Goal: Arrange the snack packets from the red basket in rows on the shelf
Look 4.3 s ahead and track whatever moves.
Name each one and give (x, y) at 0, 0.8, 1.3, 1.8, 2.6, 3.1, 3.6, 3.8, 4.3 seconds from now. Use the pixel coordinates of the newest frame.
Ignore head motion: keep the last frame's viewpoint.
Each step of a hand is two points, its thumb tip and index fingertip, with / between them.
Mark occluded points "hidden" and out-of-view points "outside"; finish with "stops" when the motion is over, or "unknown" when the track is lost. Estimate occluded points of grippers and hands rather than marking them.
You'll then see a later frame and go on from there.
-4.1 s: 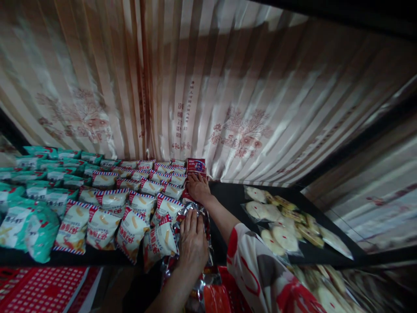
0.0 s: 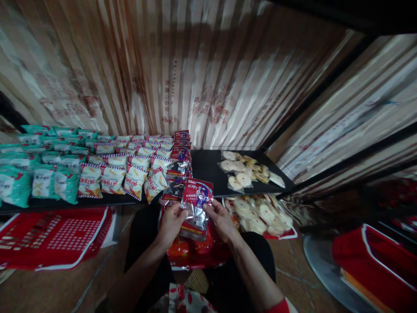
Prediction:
red and silver foil snack packet: (195, 209) (179, 172) (177, 172) (177, 172) (175, 172) (176, 174) stops
left hand: (186, 211)/(188, 208) (179, 205)/(184, 191) (180, 200)/(184, 189) (180, 200)/(184, 189) (180, 199)/(183, 190) (181, 214)/(188, 206) (166, 226)/(172, 218) (157, 212)/(158, 201) (151, 199)/(148, 189)
right hand: (204, 206)/(200, 201) (184, 166)/(184, 167) (184, 168)/(189, 161) (183, 169)/(190, 159) (177, 170)/(175, 166) (183, 175)/(180, 169) (197, 201)/(196, 194) (196, 205)/(195, 197) (193, 204)/(189, 195)

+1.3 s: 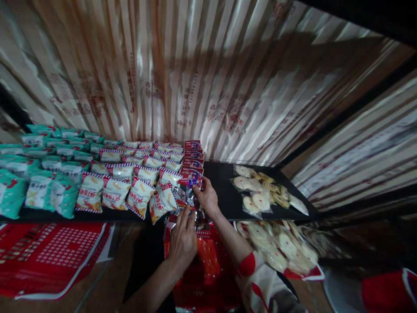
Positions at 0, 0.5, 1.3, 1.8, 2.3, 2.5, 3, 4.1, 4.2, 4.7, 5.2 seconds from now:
white snack bag with striped edges: (163, 203) (163, 203) (163, 203) (163, 203) (163, 203) (163, 203) (163, 203) (159, 198) (159, 197) (161, 194) (163, 193)
left hand: (190, 227)/(196, 212) (190, 226)/(194, 212) (190, 224)/(194, 213) (192, 247)/(201, 236) (172, 259)/(179, 248) (163, 239)/(165, 225) (156, 221)/(153, 208) (148, 220)/(145, 206) (149, 220)/(145, 205) (159, 213)/(157, 205) (162, 213)/(160, 203)
right hand: (195, 185)/(201, 178) (194, 187)/(203, 175) (187, 188)/(185, 182) (196, 195)/(192, 187) (210, 229)/(208, 219) (209, 234)/(207, 223) (207, 236)/(202, 223) (169, 196)/(167, 186) (169, 195)/(166, 187) (170, 192)/(165, 187) (171, 189)/(165, 185)

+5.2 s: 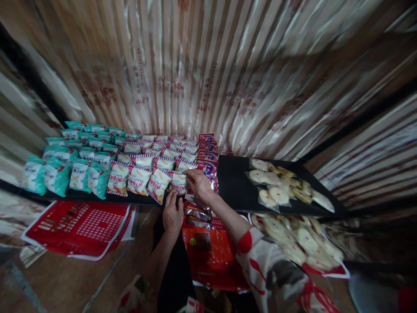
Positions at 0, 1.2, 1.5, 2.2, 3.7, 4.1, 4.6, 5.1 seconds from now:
left hand: (179, 199)/(177, 191) (178, 201)/(178, 191) (176, 204)/(178, 192) (162, 198)/(159, 187) (164, 195)/(166, 189) (163, 195)/(163, 186) (176, 187)/(169, 174) unknown
right hand: (188, 178)/(182, 174) (179, 188)/(175, 177) (182, 189)/(177, 176) (182, 187)/(177, 175) (182, 188)/(177, 176) (182, 188)/(176, 176) (183, 187)/(177, 176) (190, 188)/(182, 174)

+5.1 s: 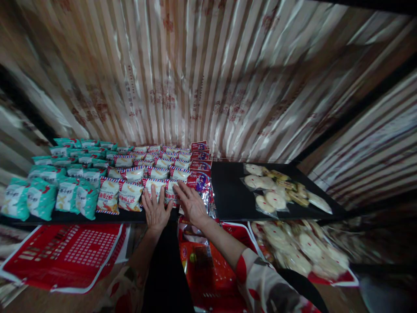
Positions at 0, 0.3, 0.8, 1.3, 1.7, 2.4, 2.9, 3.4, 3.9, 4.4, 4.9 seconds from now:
right hand: (183, 200)/(174, 186) (193, 205)/(188, 192) (221, 221)/(217, 208) (234, 239)/(230, 227) (229, 224)/(224, 213) (201, 192)/(204, 180) (205, 190)/(206, 179) (206, 189)/(208, 178) (228, 207)/(215, 202) (223, 205)/(211, 201) (207, 195)/(205, 183)

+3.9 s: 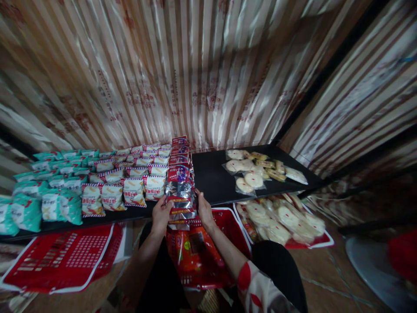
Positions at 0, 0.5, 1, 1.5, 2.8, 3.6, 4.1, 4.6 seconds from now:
right hand: (203, 192)/(195, 190) (199, 191)/(191, 190) (182, 184)/(181, 174) (170, 163)/(172, 156) stops

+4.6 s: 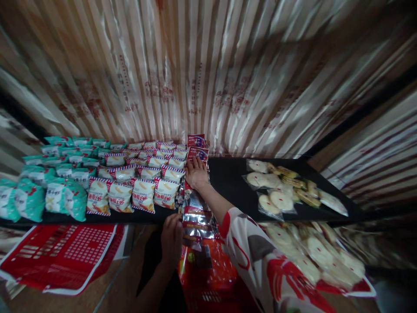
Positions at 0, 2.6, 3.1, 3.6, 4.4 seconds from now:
orange snack packet: (200, 259) hidden hidden (215, 269) (248, 308)
left hand: (178, 222)/(182, 216) (208, 283)/(206, 281) (207, 285)/(205, 286) unknown

